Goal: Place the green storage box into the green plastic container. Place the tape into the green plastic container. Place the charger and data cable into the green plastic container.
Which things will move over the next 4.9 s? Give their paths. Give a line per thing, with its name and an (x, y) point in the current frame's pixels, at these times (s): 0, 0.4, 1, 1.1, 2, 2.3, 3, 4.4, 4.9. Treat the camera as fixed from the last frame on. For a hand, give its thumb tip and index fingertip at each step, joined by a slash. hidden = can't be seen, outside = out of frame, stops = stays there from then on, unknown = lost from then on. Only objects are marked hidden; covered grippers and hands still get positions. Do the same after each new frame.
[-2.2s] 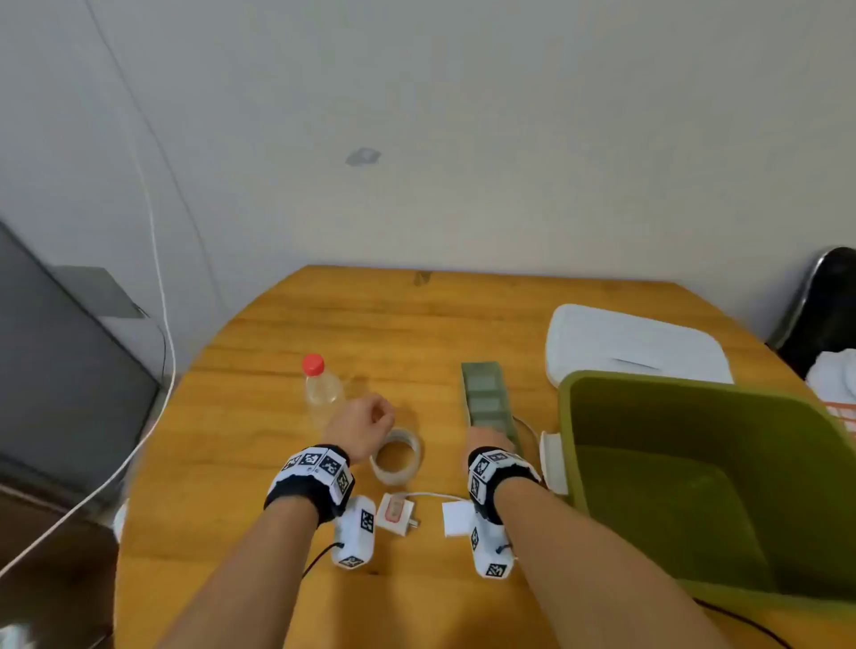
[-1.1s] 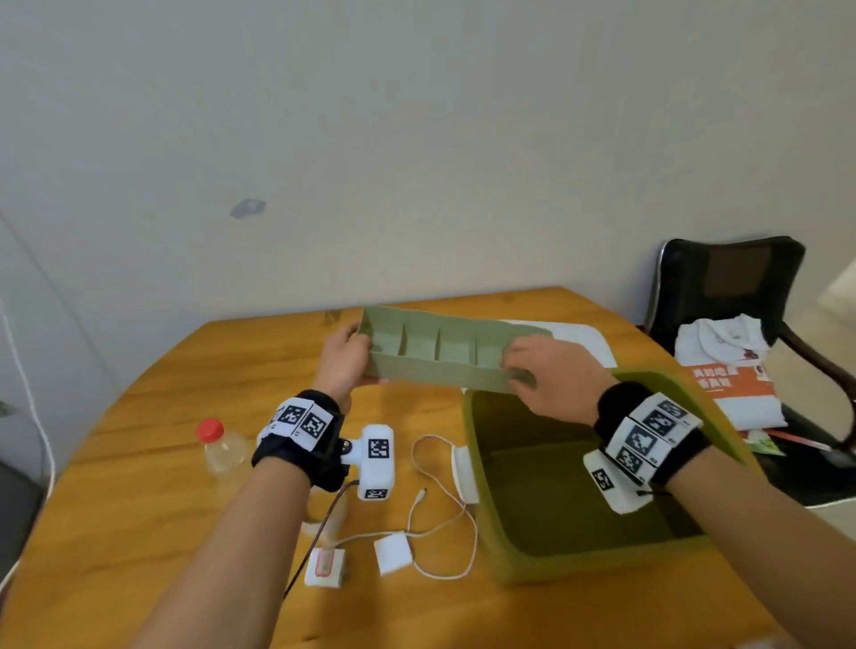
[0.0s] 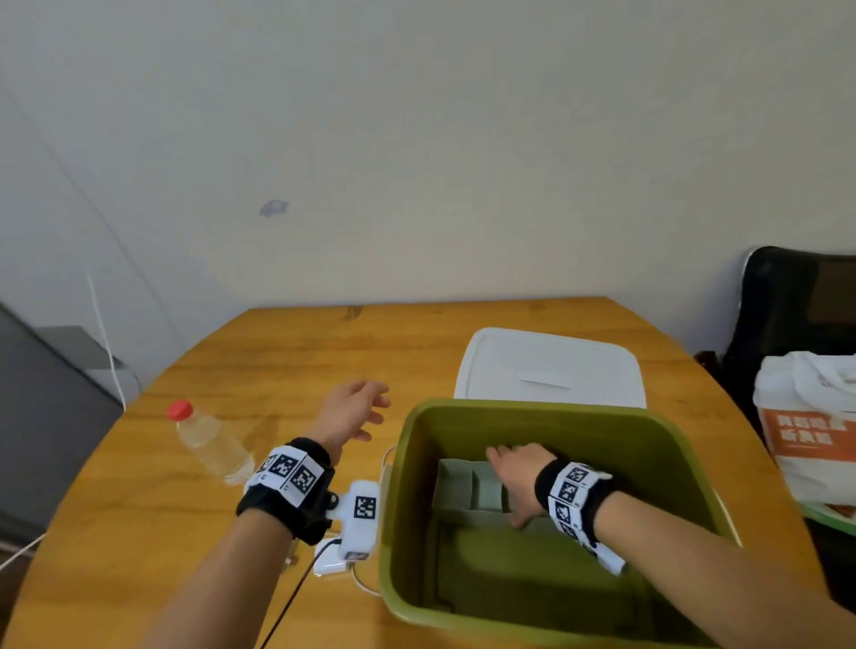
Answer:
grey-green divided storage box: (498, 495) (491, 492) (527, 496) stops
roll of clear tape: (276, 492) (281, 491) (288, 490) (288, 488) (293, 376) (424, 463) (451, 563) (461, 553) (461, 553)
white charger with data cable: (330, 561) (330, 561) (330, 561) (330, 561) (330, 561) (330, 561) (330, 561) (330, 561) (322, 532)
left hand: (379, 382)/(389, 388) (348, 423)/(355, 432) (292, 474)/(280, 451) (302, 488)/(284, 454) (281, 361)/(311, 386) (341, 373)/(348, 385) (442, 433)/(441, 403) (272, 495)/(264, 499) (268, 502)/(271, 518)
right hand: (505, 525)/(486, 440) (505, 527)/(498, 460) (292, 430)/(313, 423) (281, 440)/(296, 429) (276, 414)/(299, 356) (415, 507)/(416, 427) (488, 571)/(433, 556) (329, 540)/(331, 528) (299, 551)/(319, 526)

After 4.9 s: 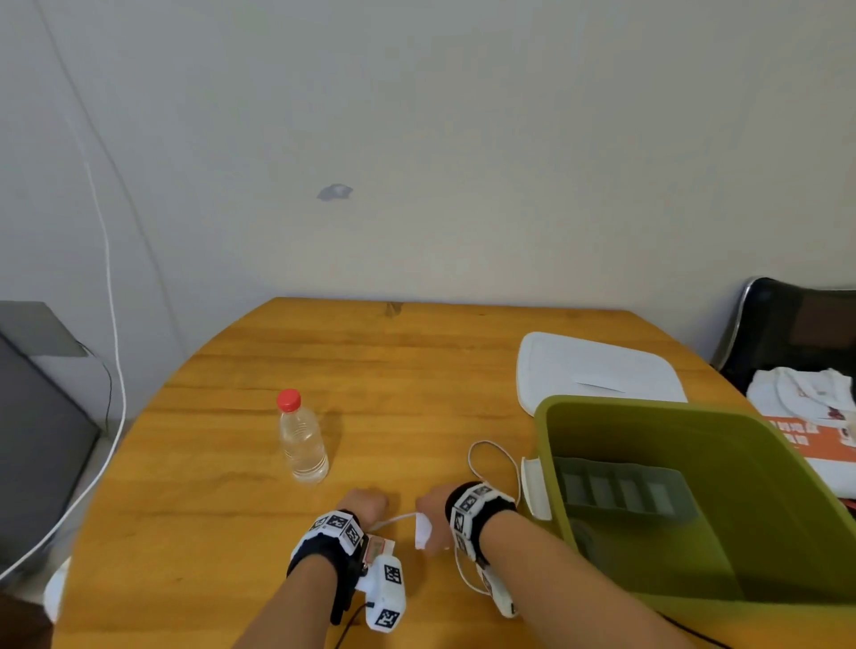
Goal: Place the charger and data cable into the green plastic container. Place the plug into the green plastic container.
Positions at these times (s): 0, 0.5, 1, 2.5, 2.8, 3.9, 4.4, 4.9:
white charger with data cable: (424, 531) (427, 402) (484, 213) (795, 361) (726, 448) (675, 583) (668, 569) (668, 569)
small white plug with label: (379, 549) (379, 549) (379, 549) (379, 549) (379, 549) (379, 549) (379, 549) (438, 470)
left hand: (377, 500)/(375, 518) (367, 387)/(381, 395) (518, 481)/(506, 456) (742, 349)/(759, 368) (674, 399)/(686, 425) (452, 434)/(446, 440) (402, 480)/(399, 489) (403, 527)/(397, 536)
right hand: (424, 550)/(432, 525) (427, 419)/(420, 399) (482, 229)/(461, 221) (790, 348)/(743, 376) (716, 445)/(693, 449) (639, 519)/(633, 506) (574, 429)/(591, 424) (541, 423)/(556, 415)

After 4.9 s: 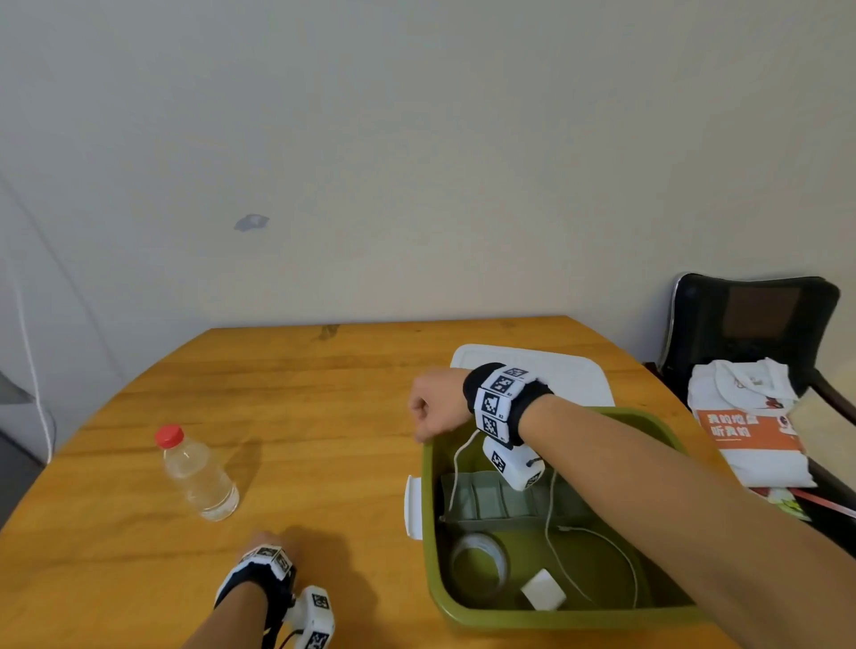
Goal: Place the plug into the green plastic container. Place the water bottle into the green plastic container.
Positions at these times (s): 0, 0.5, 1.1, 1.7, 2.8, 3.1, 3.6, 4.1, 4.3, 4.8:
small white plug with label: (344, 493) (379, 400) (520, 394) (534, 424) (516, 496) stops
clear water bottle with red cap: (199, 474) (199, 474) (199, 474) (199, 474) (199, 474) (199, 474) (159, 441) (254, 435) (305, 383) (537, 411)
left hand: (296, 557)/(288, 568) (379, 384)/(379, 391) (520, 376)/(522, 380) (523, 388)/(528, 403) (419, 394)/(427, 391) (311, 381)/(307, 375) (215, 438)/(189, 435) (237, 403)/(245, 389) (305, 349)/(314, 331) (540, 332)/(533, 311)
right hand: (417, 439)/(433, 430) (389, 379)/(399, 376) (510, 353)/(496, 389) (538, 423)/(521, 412) (526, 474)/(518, 477) (506, 440)/(507, 452) (452, 426)/(456, 436) (394, 412)/(392, 416) (374, 396)/(372, 344) (505, 419)/(493, 345)

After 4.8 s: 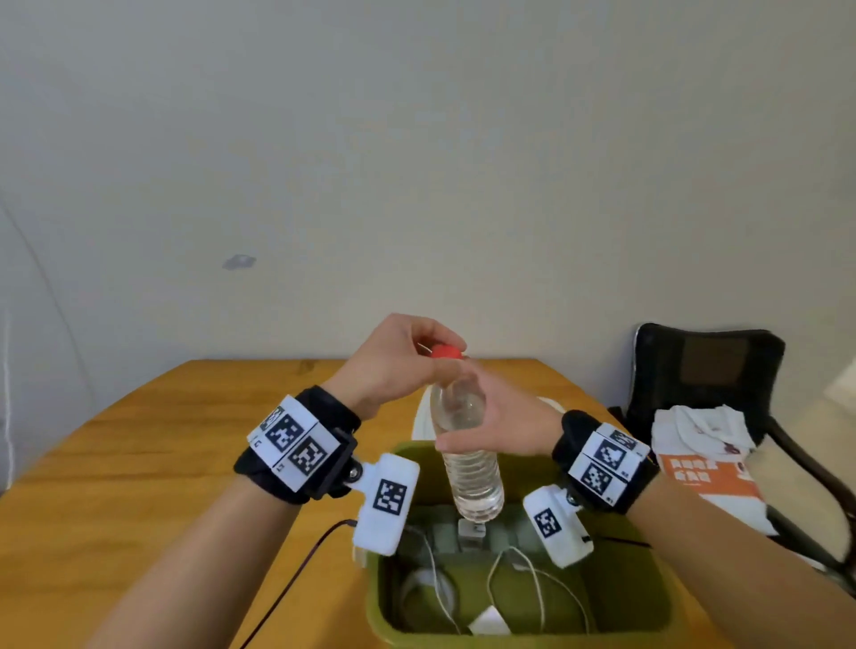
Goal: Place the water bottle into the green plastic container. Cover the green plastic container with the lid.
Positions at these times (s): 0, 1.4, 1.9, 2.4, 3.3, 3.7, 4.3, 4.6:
clear water bottle with red cap: (465, 436) (555, 593) hidden hidden hidden hidden hidden hidden
white plastic lid: (428, 418) (428, 418) (428, 418) (506, 384) (602, 292) (573, 508) (579, 553) (582, 556)
left hand: (463, 364)/(461, 347) (471, 374)/(470, 377) (452, 363)/(454, 368) (453, 361)/(455, 366) (463, 295)/(464, 292) (433, 402)/(428, 390) (412, 476)/(405, 461) (409, 495)/(403, 467)
right hand: (435, 442)/(430, 375) (485, 506)/(495, 514) (494, 391)/(492, 396) (497, 429)/(491, 422) (525, 357)/(523, 342) (526, 511)/(518, 485) (523, 528)/(514, 505) (526, 524)/(508, 507)

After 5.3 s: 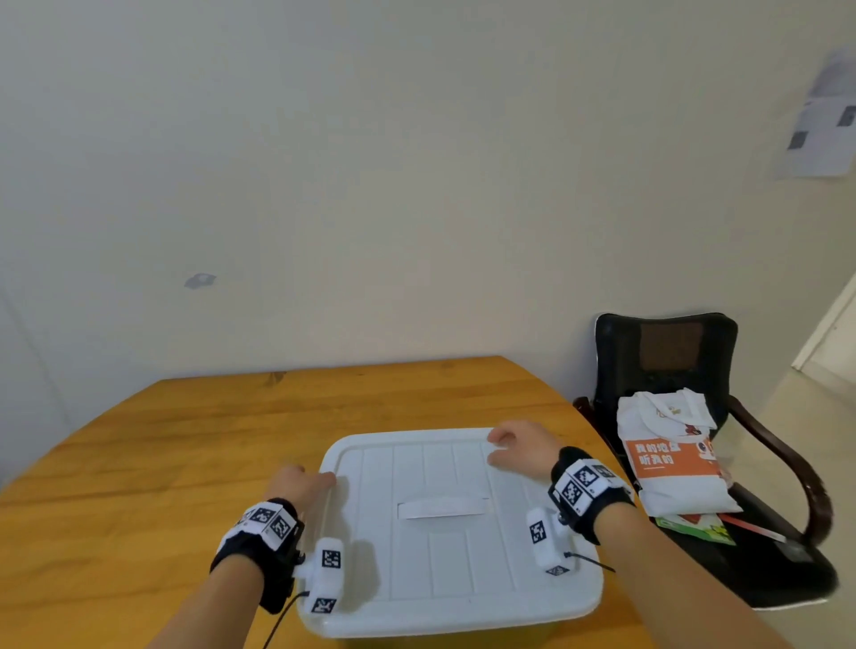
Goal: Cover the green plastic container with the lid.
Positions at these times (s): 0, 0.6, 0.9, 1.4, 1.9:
white plastic lid: (448, 522) (445, 523) (446, 523) (446, 523) (425, 519)
large green plastic container: (452, 637) (452, 637) (452, 637) (450, 639) (429, 633)
left hand: (332, 480)/(308, 482) (341, 494)/(314, 507) (342, 497)/(311, 501) (336, 495)/(311, 496) (321, 494)/(296, 501)
right hand: (488, 459)/(486, 441) (555, 500)/(570, 499) (554, 489)/(563, 484) (556, 495)/(567, 489) (533, 487)/(552, 474)

